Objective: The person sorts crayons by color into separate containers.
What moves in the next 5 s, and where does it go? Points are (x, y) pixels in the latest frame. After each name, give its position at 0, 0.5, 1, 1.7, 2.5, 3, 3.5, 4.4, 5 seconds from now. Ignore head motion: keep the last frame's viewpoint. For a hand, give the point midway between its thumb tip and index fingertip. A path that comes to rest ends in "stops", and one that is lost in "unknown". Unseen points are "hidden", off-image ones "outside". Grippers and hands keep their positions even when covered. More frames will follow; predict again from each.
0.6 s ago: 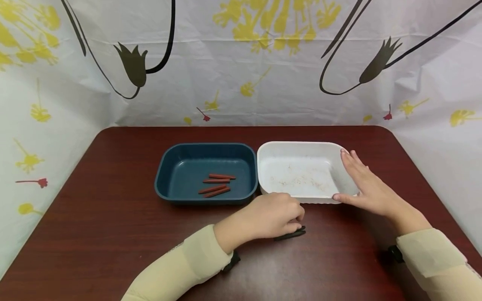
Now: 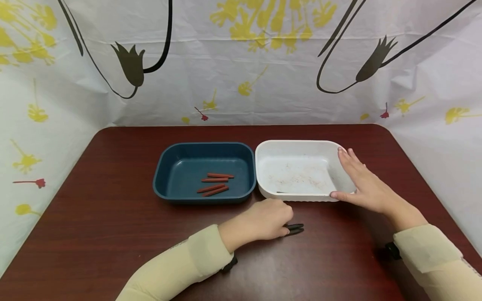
black crayon: (292, 227) (293, 228) (294, 227) (296, 207) (296, 183) (295, 184) stops
left hand: (289, 231) (289, 231) (291, 227) (295, 209) (296, 184) (296, 185) (297, 184) (301, 200) (297, 228)

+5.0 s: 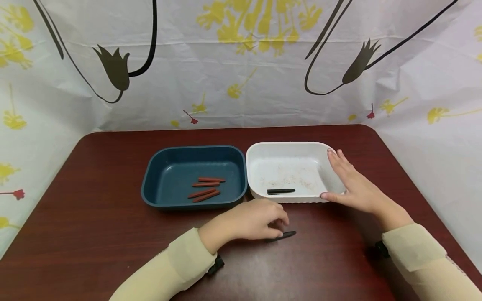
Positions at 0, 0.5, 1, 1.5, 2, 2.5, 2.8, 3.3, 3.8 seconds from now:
black crayon: (283, 236) (284, 235) (285, 236) (286, 236) (291, 226) (293, 206) (294, 194) (288, 179) (283, 182)
left hand: (289, 230) (286, 236) (282, 240) (279, 235) (285, 226) (287, 207) (289, 195) (285, 182) (280, 183)

